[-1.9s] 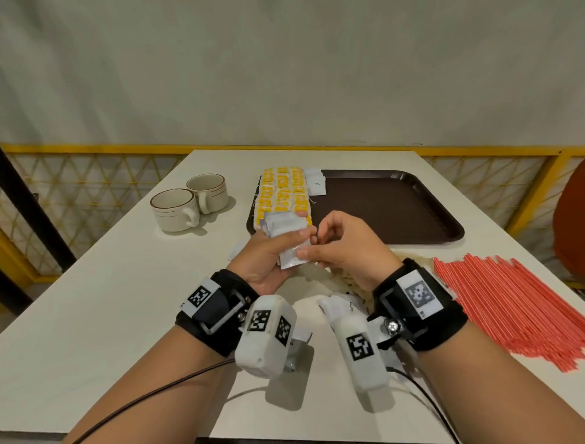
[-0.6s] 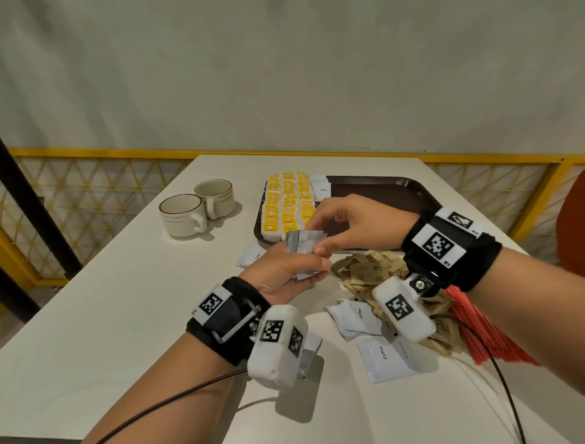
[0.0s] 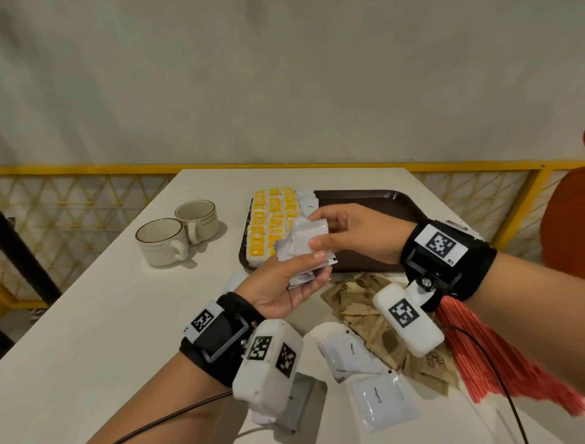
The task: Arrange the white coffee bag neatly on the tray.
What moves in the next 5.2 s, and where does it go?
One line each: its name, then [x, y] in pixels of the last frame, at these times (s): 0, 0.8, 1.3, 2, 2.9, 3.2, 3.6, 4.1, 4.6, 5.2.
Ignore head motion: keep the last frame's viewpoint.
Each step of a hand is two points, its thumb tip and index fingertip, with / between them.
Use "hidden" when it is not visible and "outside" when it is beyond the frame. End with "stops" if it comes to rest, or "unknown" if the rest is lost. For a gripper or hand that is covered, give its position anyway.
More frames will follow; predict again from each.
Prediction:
stack of white coffee sachets: [304, 247] [306, 216] [284, 185] [287, 169] [283, 174] [281, 175] [280, 176] [307, 180] [323, 211] [320, 224]
left hand: [323, 256]/[328, 246] [308, 224]/[310, 209] [301, 199]/[299, 197] [294, 186]/[292, 180] [291, 190]/[289, 185] [289, 191]/[288, 186] [292, 185]/[290, 186] [317, 165]/[325, 161] [311, 196]/[314, 198] [309, 207]/[310, 207]
right hand: [311, 242]/[301, 233] [324, 216]/[317, 211] [331, 195]/[334, 199] [311, 208]/[324, 213] [318, 221]/[324, 214] [312, 228]/[320, 210] [315, 223]/[321, 210] [310, 179]/[305, 177] [327, 212]/[322, 209] [321, 228]/[329, 225]

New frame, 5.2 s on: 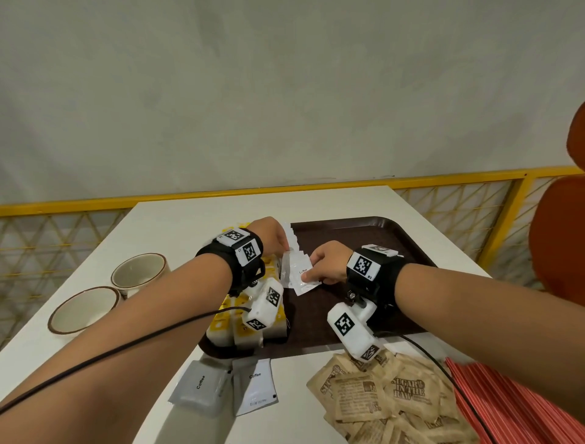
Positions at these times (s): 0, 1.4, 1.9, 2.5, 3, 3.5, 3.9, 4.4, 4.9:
stack of white coffee sachets: [300, 272] [294, 282] [292, 280] stops
pair of white coffee sachets: [202, 387] [202, 387] [202, 387] [202, 387] [202, 387] [202, 387] [202, 387] [206, 388] [214, 374]
left hand: [285, 251]/[287, 250] [262, 241]/[262, 244] [279, 251]/[276, 250] [249, 232]/[263, 235] [244, 233]/[260, 238] [242, 237]/[257, 241] [248, 236]/[263, 241] [188, 399]/[200, 401] [202, 407]/[229, 364]
right hand: [301, 278]/[311, 273] [304, 277]/[310, 269] [294, 292]/[302, 272] [299, 277]/[299, 268] [295, 254]/[292, 247] [296, 281]/[298, 260] [297, 284]/[296, 265] outside/[304, 425] outside/[282, 440]

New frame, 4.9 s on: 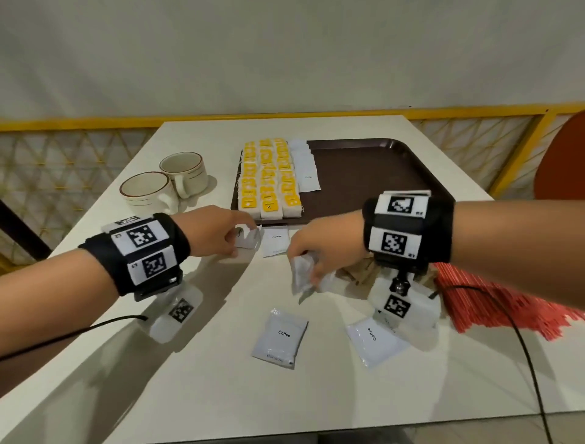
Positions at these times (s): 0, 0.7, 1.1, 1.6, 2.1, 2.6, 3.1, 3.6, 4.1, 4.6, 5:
bunch of white coffee sachets: [306, 273] [309, 319] [261, 323] [375, 189] [356, 222] [322, 206] [343, 202] [332, 218] [357, 197] [331, 214] [335, 217]
pair of white coffee sachets: [245, 238] [231, 254] [231, 239] [264, 249] [263, 251] [281, 218] [284, 217] [292, 239] hidden hidden hidden
white coffee sachet: [275, 241] [275, 241] [275, 241] [275, 241] [294, 259] [289, 228] [290, 212] [290, 211] [289, 210] [284, 210] hidden
white coffee sachet: [281, 338] [281, 338] [260, 330] hidden hidden hidden hidden hidden hidden hidden hidden
white coffee sachet: [375, 339] [311, 324] hidden hidden hidden hidden hidden hidden hidden hidden hidden
left hand: [239, 250]/[257, 228] [232, 263]/[239, 231] [231, 236]/[238, 233] [268, 253]/[279, 229] [281, 262]/[293, 241] [307, 209]/[300, 212] [283, 212]/[286, 186] [305, 222]/[303, 212] [279, 210]/[281, 195] [288, 203]/[299, 190] [306, 211]/[312, 199]
right hand: [307, 285]/[297, 267] [320, 338]/[276, 306] [273, 332]/[256, 299] [361, 204]/[352, 188] [341, 236]/[332, 226] [307, 216]/[304, 204] [329, 203]/[324, 190] [322, 219]/[315, 206] [347, 194]/[345, 182] [322, 214]/[315, 199] [322, 220]/[317, 207]

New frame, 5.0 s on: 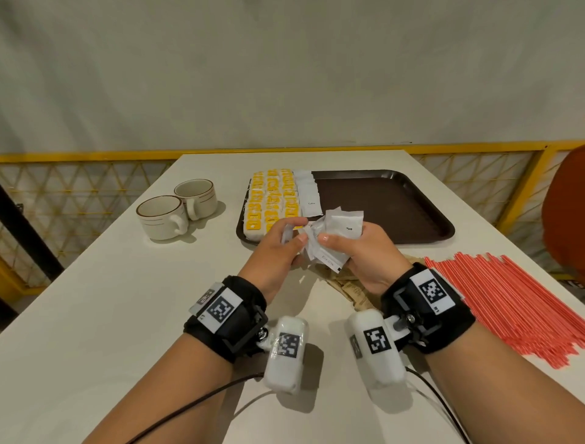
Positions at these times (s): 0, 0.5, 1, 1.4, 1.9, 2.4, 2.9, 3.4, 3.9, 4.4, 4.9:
bunch of white coffee sachets: [333, 236] [346, 226] [346, 227] [334, 243] [334, 225] [308, 249] [333, 232] [340, 228] [352, 221] [316, 251] [333, 234]
pair of white coffee sachets: hidden [278, 240] [278, 244] [287, 260] [285, 260] [280, 250] [275, 241] [278, 238] [266, 241] [270, 240] [273, 239]
left hand: [305, 230]/[311, 220] [280, 211]/[301, 218] [285, 218]/[303, 217] [281, 210]/[320, 242] [280, 210]/[310, 246] [282, 205]/[309, 223] [285, 225]/[292, 212] [304, 216]/[301, 214] [286, 231]/[286, 228] [308, 219]/[313, 215] [287, 211]/[286, 209]
right hand: [321, 239]/[316, 227] [329, 224]/[324, 212] [329, 223]/[321, 210] [318, 244]/[309, 235] [331, 227]/[327, 221] [301, 259]/[296, 254] [321, 235]/[313, 222] [328, 227]/[324, 211] [333, 217]/[329, 205] [302, 256]/[290, 238] [320, 234]/[314, 217]

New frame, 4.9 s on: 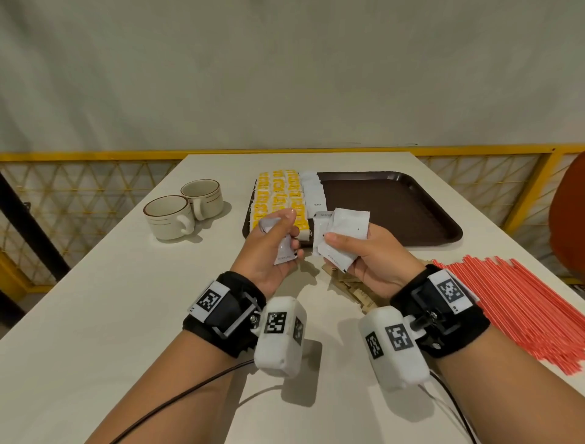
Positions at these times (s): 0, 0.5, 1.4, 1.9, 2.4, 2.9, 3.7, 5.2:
bunch of white coffee sachets: [341, 235] [354, 228] [329, 243] [336, 231] [323, 236] [330, 232] [290, 232] [296, 251]
left hand: [295, 212]/[293, 210] [296, 225]/[297, 219] [294, 210]/[306, 211] [291, 213]/[292, 203] [295, 210]/[317, 213] [304, 227]/[302, 214] [295, 229]/[293, 215] [296, 211]/[317, 220]
right hand: [328, 235]/[322, 218] [338, 226]/[334, 213] [317, 243]/[306, 229] [331, 234]/[326, 211] [326, 239]/[321, 220] [332, 231]/[330, 219] [345, 226]/[345, 207] [285, 279]/[274, 226]

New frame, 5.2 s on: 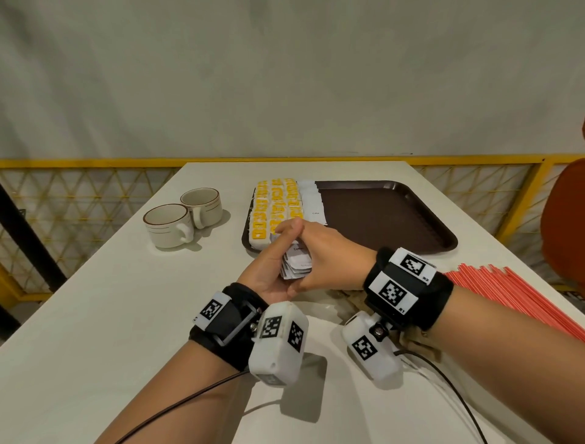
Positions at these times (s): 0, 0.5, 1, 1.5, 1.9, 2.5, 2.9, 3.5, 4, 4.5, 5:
bunch of white coffee sachets: [296, 260] [289, 245] [294, 249] [300, 250] [305, 253] [305, 252] [292, 251] [278, 246] [275, 246] [274, 247] [292, 219]
left hand: [296, 221]/[317, 229] [305, 226]/[306, 221] [319, 267]/[304, 216] [330, 274]/[313, 219] [332, 276]/[316, 218] [335, 273]/[317, 216] [326, 261]/[311, 219] [303, 238]/[295, 219] [299, 233]/[291, 218] [297, 234]/[288, 220] [312, 203]/[312, 205]
right hand: [286, 288]/[275, 235] [275, 278]/[270, 228] [317, 241]/[301, 224] [309, 255]/[305, 243] [311, 261]/[305, 250] [313, 263]/[310, 252] [324, 226]/[319, 223] [324, 219]/[324, 209] [325, 230]/[330, 214] [322, 234]/[324, 223] [308, 207]/[304, 205]

